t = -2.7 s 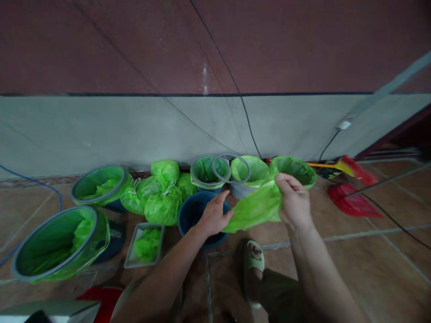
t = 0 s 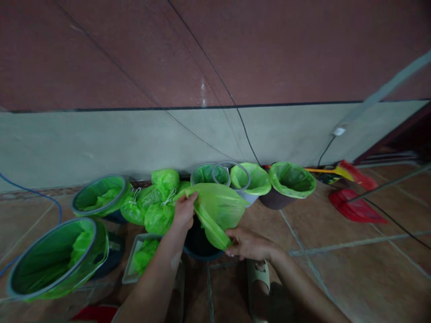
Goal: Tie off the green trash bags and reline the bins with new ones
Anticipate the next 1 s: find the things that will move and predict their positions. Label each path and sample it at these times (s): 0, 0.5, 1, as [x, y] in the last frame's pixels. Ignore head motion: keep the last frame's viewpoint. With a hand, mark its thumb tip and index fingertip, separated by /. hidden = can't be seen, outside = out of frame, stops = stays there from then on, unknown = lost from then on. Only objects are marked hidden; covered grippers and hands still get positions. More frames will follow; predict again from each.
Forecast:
green trash bag: [217, 211] [211, 228] [213, 232]
left hand: [199, 195]/[199, 194] [219, 203]/[222, 209] [213, 221]/[213, 223]
right hand: [225, 256]/[226, 252] [225, 209]/[226, 201] [230, 214]/[225, 214]

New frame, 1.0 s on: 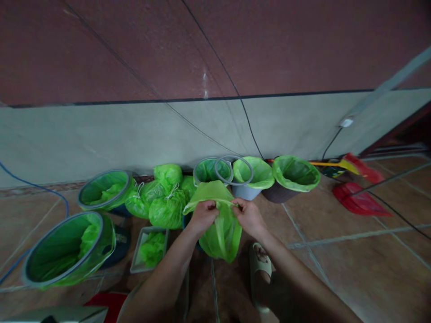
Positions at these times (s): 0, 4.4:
green trash bag: [217, 224] [216, 235]
right hand: [234, 207]/[228, 207] [221, 204]/[220, 204]

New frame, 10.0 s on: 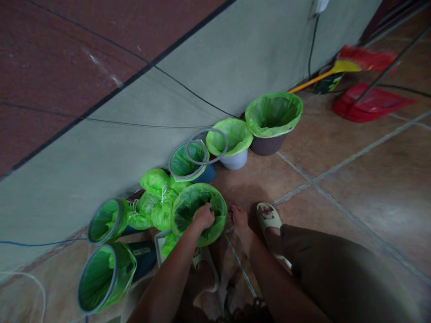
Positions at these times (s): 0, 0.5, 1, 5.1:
left hand: [212, 215]/[212, 209] [223, 213]/[225, 215] [215, 216]/[217, 216] [171, 213]/[172, 205]
right hand: [231, 206]/[229, 209] [226, 205]/[224, 207] [230, 200]/[229, 198] [211, 189]/[211, 184]

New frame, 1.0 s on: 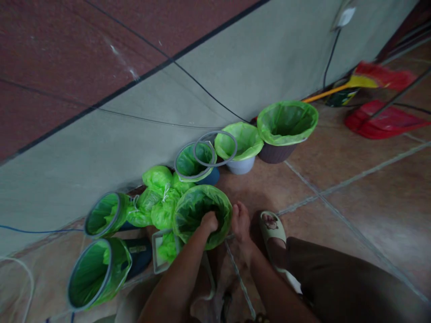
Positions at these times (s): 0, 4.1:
left hand: [218, 221]/[220, 221] [175, 213]/[176, 205]
right hand: [236, 206]/[235, 203] [216, 192]/[216, 187]

